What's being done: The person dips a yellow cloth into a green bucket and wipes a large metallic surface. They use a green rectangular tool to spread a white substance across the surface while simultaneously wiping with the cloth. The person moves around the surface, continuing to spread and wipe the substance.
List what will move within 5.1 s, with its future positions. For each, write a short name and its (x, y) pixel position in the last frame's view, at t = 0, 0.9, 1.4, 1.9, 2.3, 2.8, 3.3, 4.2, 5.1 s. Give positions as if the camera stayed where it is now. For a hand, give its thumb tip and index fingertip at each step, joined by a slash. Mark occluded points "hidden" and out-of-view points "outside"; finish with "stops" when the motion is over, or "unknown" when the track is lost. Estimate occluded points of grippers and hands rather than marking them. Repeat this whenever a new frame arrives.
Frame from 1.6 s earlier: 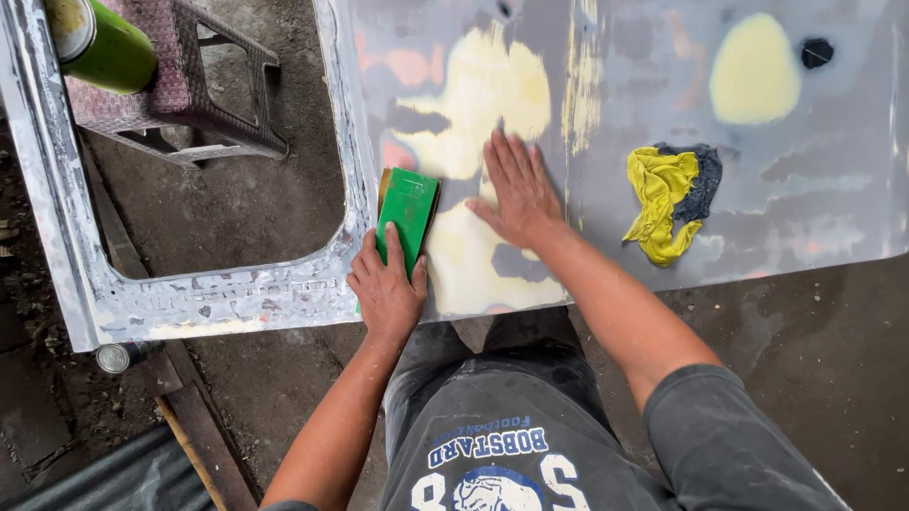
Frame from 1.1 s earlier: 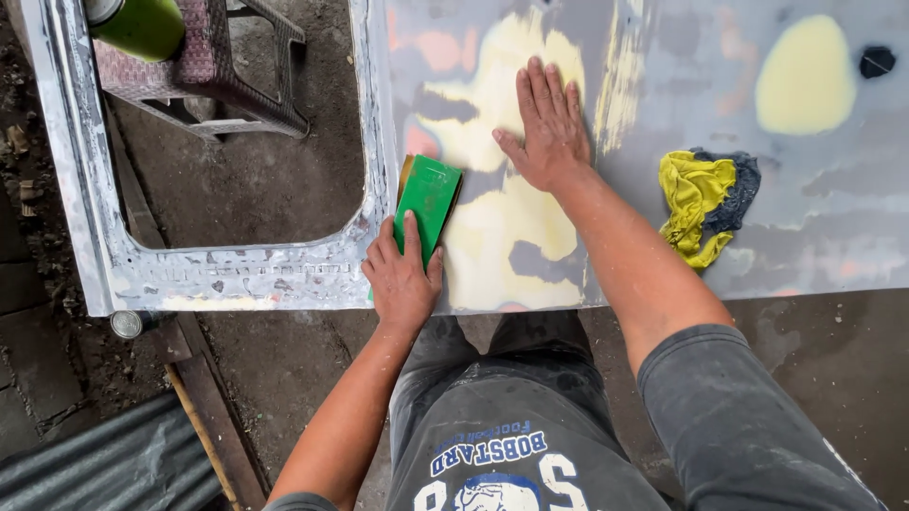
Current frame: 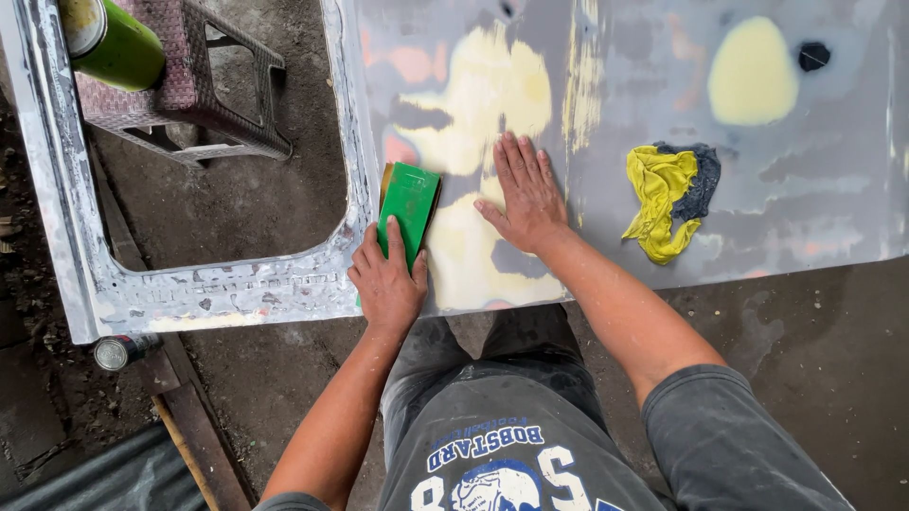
green sanding block: (405, 216) (403, 215) (404, 213) (404, 214) (406, 214) (405, 214) (404, 211) (403, 211) (437, 220)
left hand: (422, 256)/(390, 220) (421, 255)/(387, 221) (422, 257)/(389, 220) (422, 258)/(390, 220) (423, 257)/(391, 221) (423, 254)/(390, 219) (422, 253)/(388, 217) (421, 252)/(387, 216) (443, 265)/(419, 222)
right hand: (479, 202)/(501, 143) (457, 160)/(481, 98) (455, 52)/outside (458, 80)/(491, 19) (467, 143)/(497, 83) (473, 197)/(499, 138) (477, 240)/(503, 184) (480, 256)/(505, 198) (489, 260)/(507, 206)

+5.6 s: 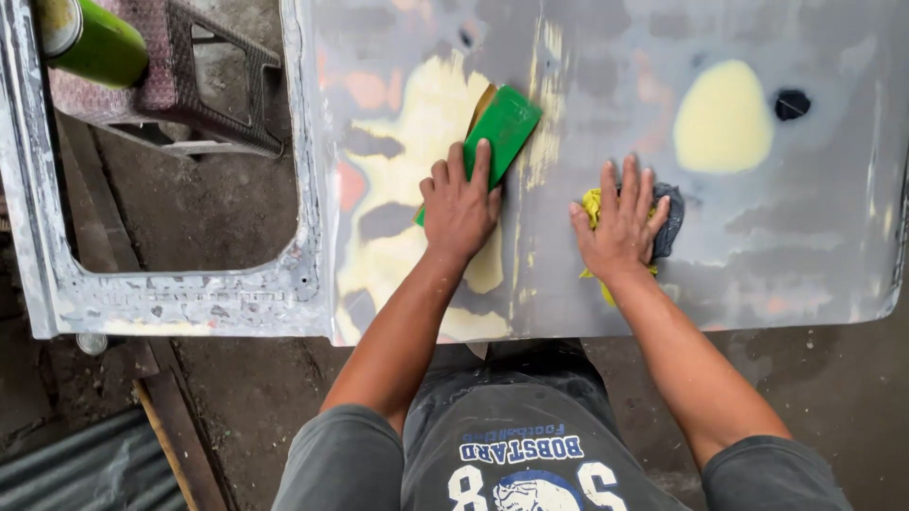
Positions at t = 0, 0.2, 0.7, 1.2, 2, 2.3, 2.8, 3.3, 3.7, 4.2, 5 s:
green sanding block: (490, 146) (463, 222) (512, 162) (525, 152) (458, 201) (520, 151) (519, 152) (499, 178) (460, 218) (479, 202) (499, 172)
left hand: (494, 195)/(480, 142) (463, 271)/(454, 220) (498, 209)/(505, 158) (510, 195)/(518, 144) (455, 239)/(459, 192) (509, 193)/(517, 143) (509, 193)/(516, 142) (489, 214)/(498, 166) (453, 255)/(460, 208) (461, 245)/(469, 197) (485, 210)/(494, 162)

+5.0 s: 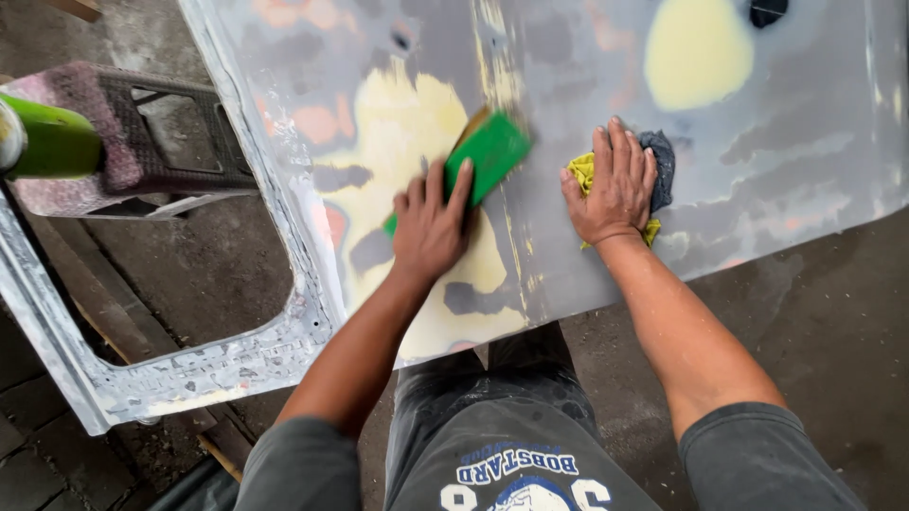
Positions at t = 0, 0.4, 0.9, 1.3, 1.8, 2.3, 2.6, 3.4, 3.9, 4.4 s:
green sanding block: (474, 168) (450, 222) (472, 206) (489, 116) (497, 120) (469, 177) (475, 164) (467, 208) (457, 225) (470, 207)
left hand: (471, 209)/(467, 160) (449, 260)/(444, 214) (466, 253)/(464, 206) (492, 169)/(482, 117) (502, 169)/(493, 116) (470, 217)/(464, 171) (476, 208)/(470, 158) (464, 249)/(461, 203) (455, 266)/(453, 223) (462, 254)/(462, 206)

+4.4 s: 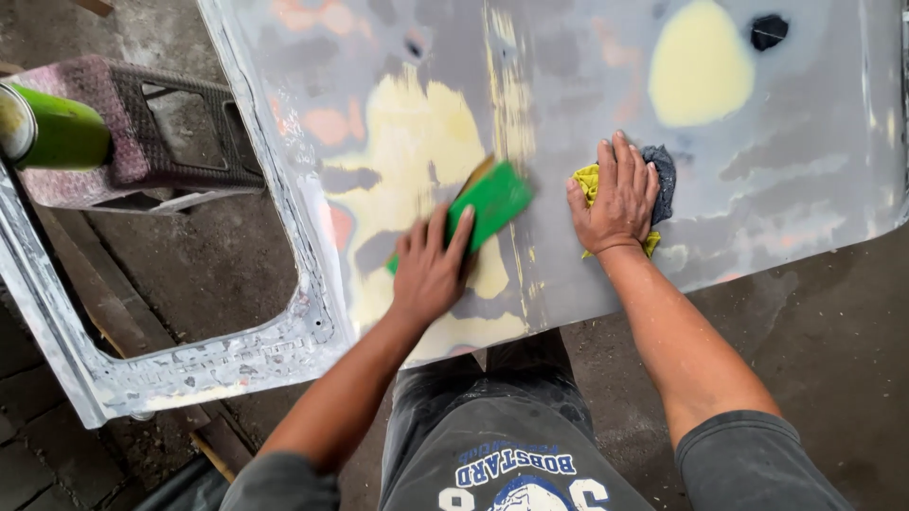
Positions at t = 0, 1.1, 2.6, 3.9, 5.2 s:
green sanding block: (474, 213) (489, 160) (484, 178) (489, 121) (384, 148)
left hand: (466, 258)/(467, 211) (486, 206)/(481, 153) (480, 216)/(478, 169) (493, 169)/(486, 116) (404, 194)/(372, 149)
right hand: (571, 183)/(605, 143) (570, 184)/(605, 142) (568, 184)/(602, 143) (571, 185)/(605, 143) (579, 209)/(629, 170)

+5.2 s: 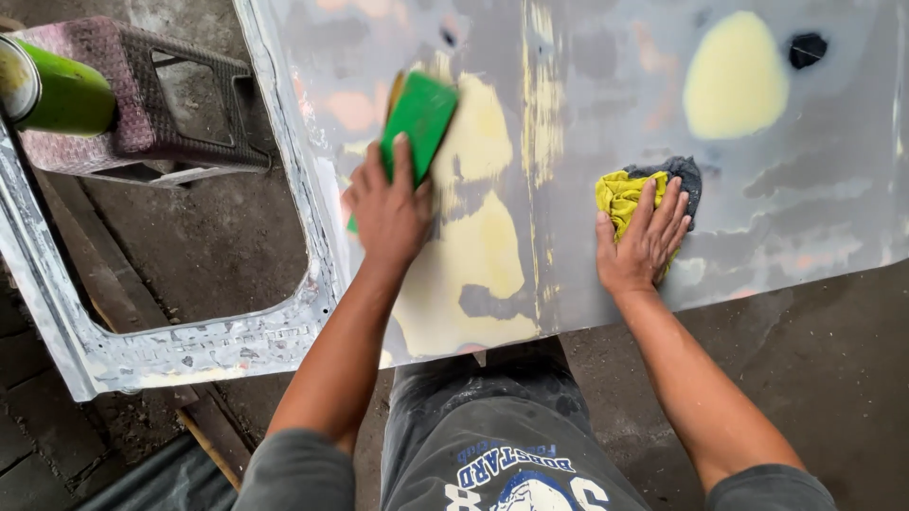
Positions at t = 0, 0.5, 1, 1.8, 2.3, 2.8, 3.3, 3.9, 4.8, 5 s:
green sanding block: (412, 139) (363, 187) (361, 189) (359, 207) (370, 340) (373, 328) (363, 107) (370, 140) outside (366, 119)
yellow and gray cloth: (649, 203) (479, 110) (499, 110) (506, 268) (411, 85) (425, 206) (457, 43) (496, 23) stops
left hand: (428, 188)/(400, 139) (388, 226)/(348, 190) (388, 227)/(347, 191) (387, 243)/(347, 206) (388, 376)/(357, 343) (396, 361)/(361, 332) (379, 161)/(356, 104) (376, 186)/(360, 132) outside (376, 164)/(359, 110)
right hand: (601, 216)/(656, 180) (444, 161)/(454, 99) (477, 152)/(464, 98) (496, 303)/(476, 273) (394, 136)/(386, 83) (429, 245)/(400, 213) (432, 83)/(444, 28) (470, 51)/(494, 4) stops

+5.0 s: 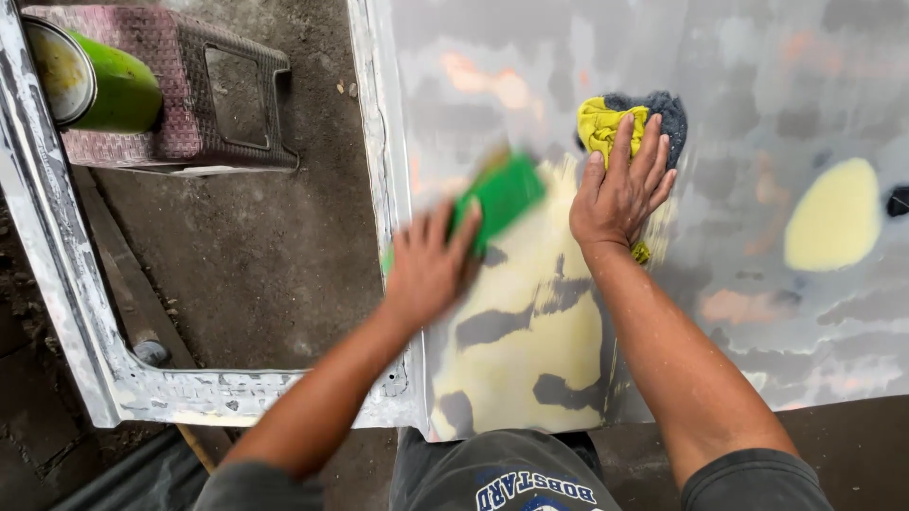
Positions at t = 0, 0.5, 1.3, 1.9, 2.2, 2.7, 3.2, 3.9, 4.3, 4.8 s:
green sanding block: (480, 210) (449, 60) (483, 261) (494, 228) (439, 23) (504, 122) (510, 218) (519, 150) (584, 180) (600, 63)
yellow and gray cloth: (631, 135) (633, 136) (632, 138) (633, 128) (627, 123) (650, 116) (652, 117) (655, 122) (719, 130) (715, 133)
left hand: (482, 254)/(477, 202) (458, 119)/(432, 57) (478, 297)/(476, 250) (497, 274)/(491, 223) (461, 73)/(424, 16) (505, 172)/(496, 118) (505, 256)/(501, 200) (515, 199)/(510, 147) (561, 229)/(577, 180) (588, 126)/(591, 53)
right hand: (595, 157)/(630, 115) (597, 158)/(631, 115) (593, 160)/(629, 119) (592, 155)/(622, 106) (590, 157)/(617, 106) (619, 140)/(647, 97) (621, 141)/(648, 97) (630, 156)/(647, 107) (686, 146)/(721, 109) (689, 149)/(712, 113)

